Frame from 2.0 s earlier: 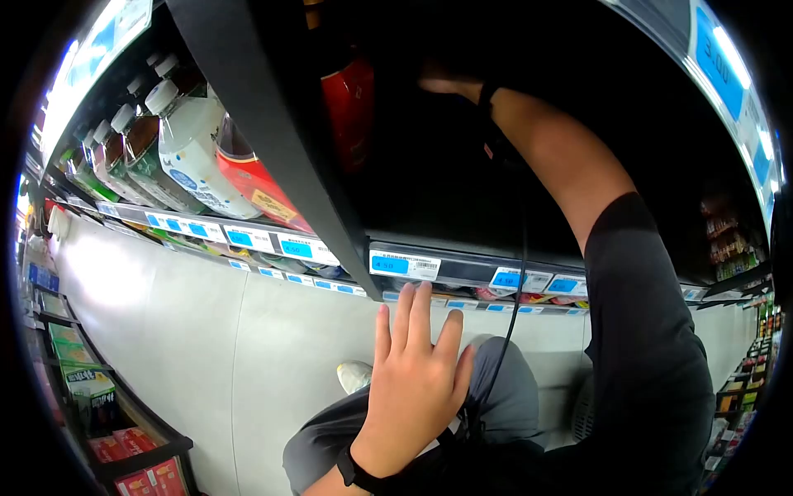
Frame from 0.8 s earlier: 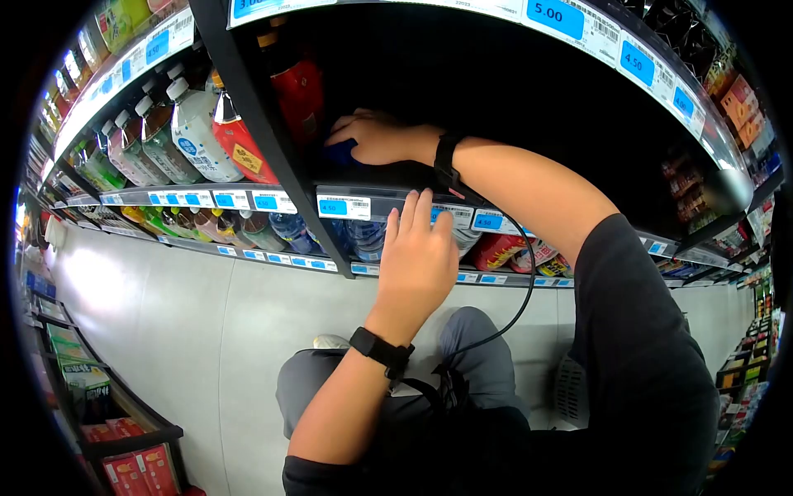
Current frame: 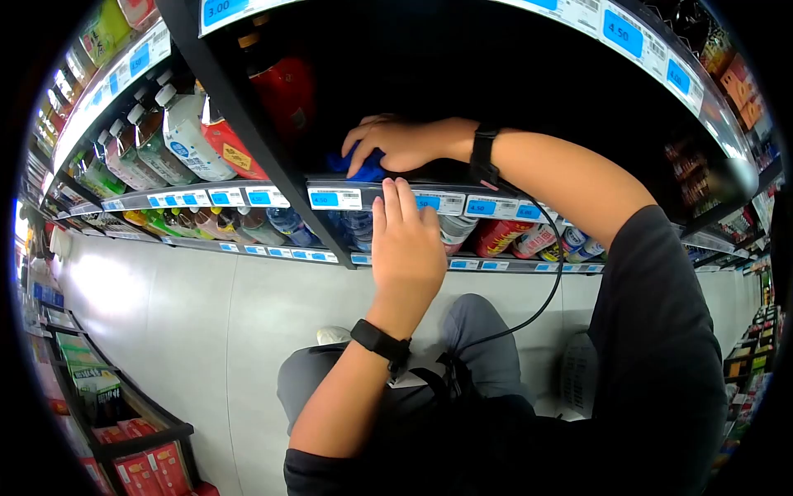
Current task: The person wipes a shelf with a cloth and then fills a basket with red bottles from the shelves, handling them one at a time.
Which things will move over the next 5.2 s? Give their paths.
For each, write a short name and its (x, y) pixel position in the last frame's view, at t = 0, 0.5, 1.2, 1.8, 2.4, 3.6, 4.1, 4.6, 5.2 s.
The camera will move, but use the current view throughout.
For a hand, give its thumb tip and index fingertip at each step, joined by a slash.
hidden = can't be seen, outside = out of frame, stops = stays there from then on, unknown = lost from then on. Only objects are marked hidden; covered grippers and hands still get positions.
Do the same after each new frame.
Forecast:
blue cloth: (357, 165) (501, 167) (566, 143) (574, 157) (573, 160) (484, 243) (500, 264) (512, 257) (513, 252)
left hand: (429, 231)/(420, 209) (420, 227)/(416, 203) (428, 224)/(422, 203) (429, 224)/(423, 205) (427, 226)/(424, 204) (486, 252)/(491, 222) (479, 268)/(489, 232) (500, 291)/(499, 206) (489, 275)/(513, 240)
right hand: (388, 156)/(357, 173) (525, 170)/(498, 175) (577, 130)/(555, 113) (595, 132)/(584, 126) (581, 148)/(580, 135) (537, 210)/(499, 221) (519, 229)/(477, 245) (533, 220)/(489, 235) (535, 215)/(501, 219)

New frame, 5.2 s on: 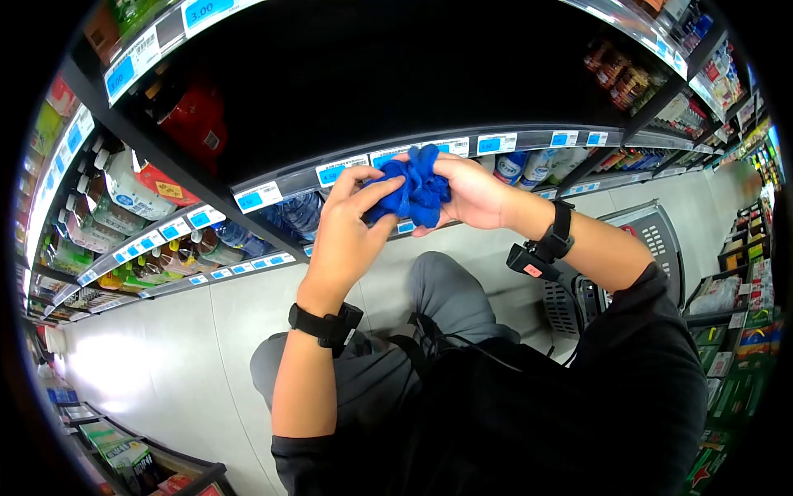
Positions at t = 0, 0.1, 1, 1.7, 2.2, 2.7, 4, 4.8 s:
blue cloth: (411, 188) (411, 189) (479, 81) (450, 82) (415, 67) (519, 103) (396, 107) (406, 52)
left hand: (393, 217)/(402, 177) (393, 215)/(402, 176) (392, 167)/(375, 124) (351, 198)/(335, 156) (350, 189)/(331, 152) (354, 188)/(333, 151) (323, 193)/(305, 158) (333, 202)/(302, 160)
right hand: (422, 148)/(396, 164) (421, 143)/(396, 166) (481, 79)/(480, 55) (444, 80)/(446, 67) (403, 62)/(410, 42) (512, 94)/(523, 77) (395, 106)/(402, 89) (379, 42)/(391, 21)

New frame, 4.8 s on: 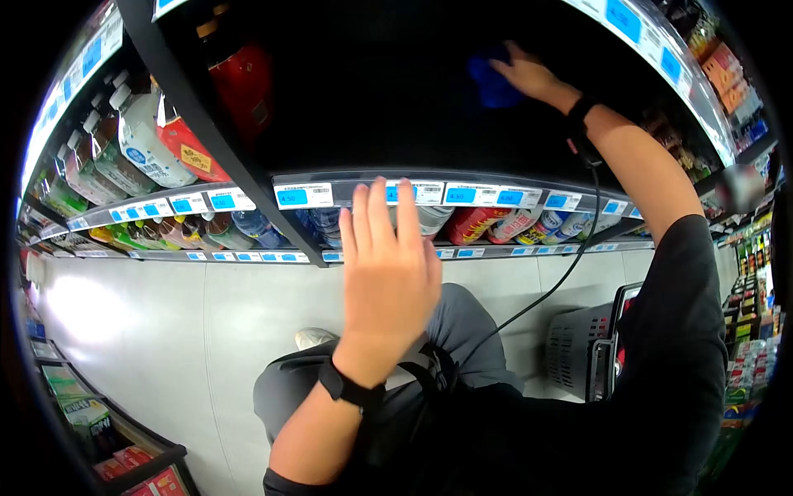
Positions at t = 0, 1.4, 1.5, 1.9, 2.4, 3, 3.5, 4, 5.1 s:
blue cloth: (493, 78) (438, 71) (450, 74) (392, 71) (355, 83) (301, 105) (292, 161) (491, 159) (468, 133)
left hand: (410, 233)/(389, 176) (393, 276)/(374, 228) (383, 279)/(364, 231) (362, 307)/(341, 259) (359, 293)/(337, 251) (393, 287)/(373, 244) (394, 259)/(378, 230) (413, 258)/(401, 232) (439, 264)/(428, 239)
right hand: (470, 59)/(484, 40) (435, 53)/(439, 37) (437, 56)/(443, 39) (371, 50)/(369, 31) (328, 49)/(326, 40) (301, 107)/(288, 89) (313, 161)/(283, 161) (517, 165)/(499, 163) (483, 120)/(460, 97)

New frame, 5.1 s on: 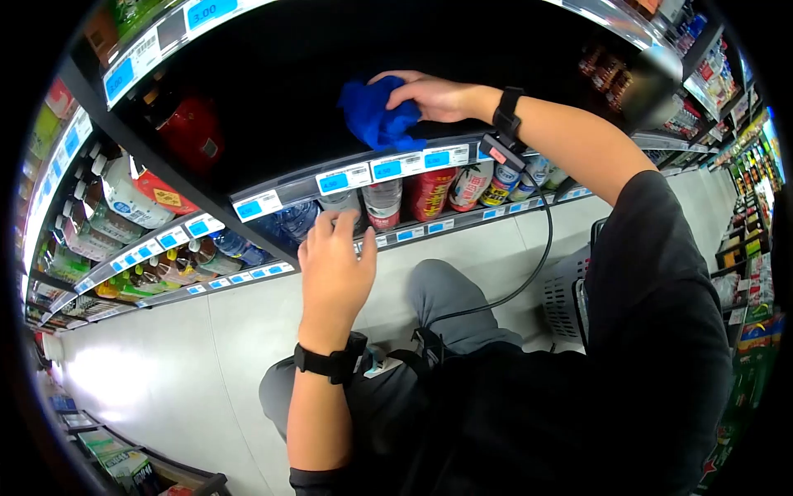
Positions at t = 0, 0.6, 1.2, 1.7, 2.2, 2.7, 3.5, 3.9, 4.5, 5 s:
blue cloth: (378, 114) (458, 109) (581, 111) (484, 70) (453, 103) (564, 95) (252, 138) (291, 155) (550, 113) (396, 129)
left hand: (368, 232)/(354, 212) (384, 226)/(373, 206) (390, 252)/(380, 227) (383, 250)/(375, 224) (420, 217)/(410, 180) (350, 265)/(339, 231) (362, 231)/(347, 203) (371, 212)/(359, 191) (351, 236)/(338, 213) (355, 245)/(341, 223)
right hand: (383, 98)/(366, 85) (473, 116)/(457, 103) (587, 111)/(585, 96) (485, 66)/(475, 57) (465, 99)/(445, 83) (560, 86)/(558, 74) (256, 132)/(232, 131) (323, 155)/(294, 162) (570, 121)/(550, 112) (425, 129)/(398, 135)

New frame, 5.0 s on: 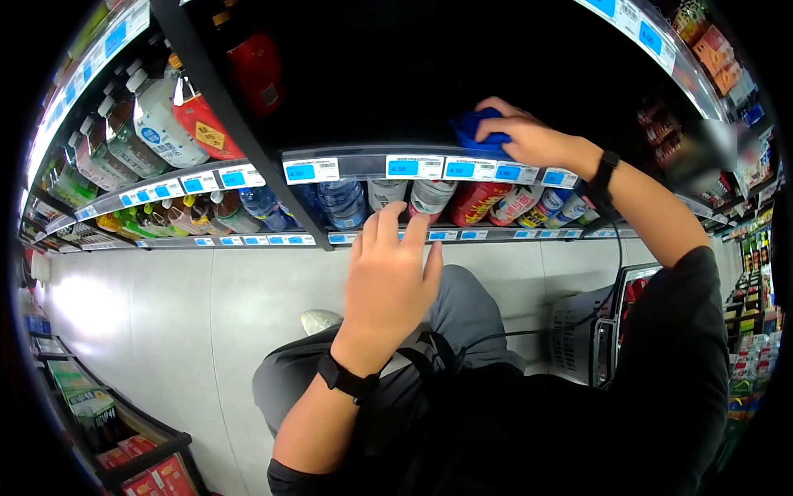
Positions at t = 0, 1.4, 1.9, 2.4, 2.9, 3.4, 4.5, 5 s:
blue cloth: (480, 131) (590, 137) (624, 158) (584, 129) (472, 126) (324, 128) (631, 310) (684, 362)
left hand: (430, 242)/(421, 215) (458, 223)/(453, 199) (456, 230)/(450, 206) (448, 232)/(443, 209) (470, 254)/(468, 226) (444, 214)/(439, 194) (471, 152)/(471, 116) (506, 155)/(505, 121)
right hand: (508, 141)/(480, 138) (596, 137)/(586, 124) (630, 157)/(626, 144) (587, 124)/(576, 104) (492, 139)/(466, 121) (348, 126)/(314, 112) (638, 319)/(644, 295) (691, 364)/(694, 362)

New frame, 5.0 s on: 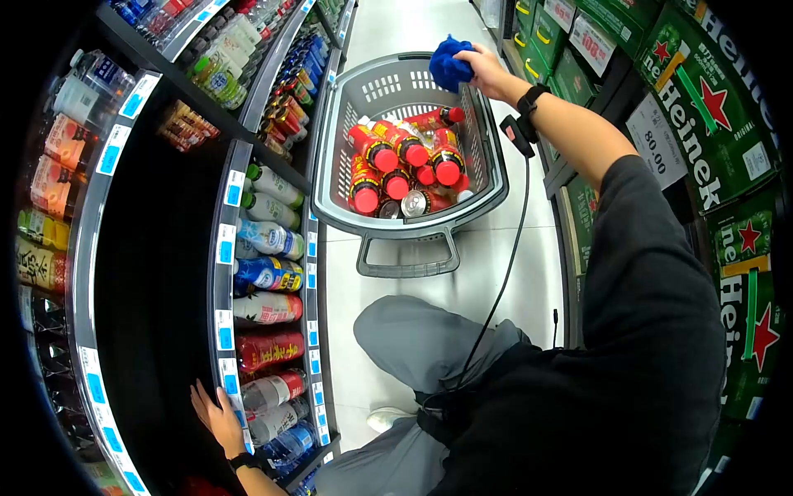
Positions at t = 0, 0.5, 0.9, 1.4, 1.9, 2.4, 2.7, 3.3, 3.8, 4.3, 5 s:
blue cloth: (451, 63) (469, 66) (472, 82) (469, 85) (463, 91) (475, 88) stops
grey plastic shopping basket: (409, 146) (409, 146) (409, 146) (409, 146) (409, 146) (395, 166) (392, 177) (414, 169) (411, 154) (413, 150) (407, 156)
right hand: (455, 53)/(455, 42) (472, 55)/(476, 46) (474, 76)/(482, 68) (471, 77)/(470, 56) (464, 90)/(463, 73) (398, 257)/(362, 226) (405, 237)/(374, 218) (426, 219)/(403, 197) (419, 233)/(395, 211) (414, 240)/(402, 218) (415, 237)/(393, 211)

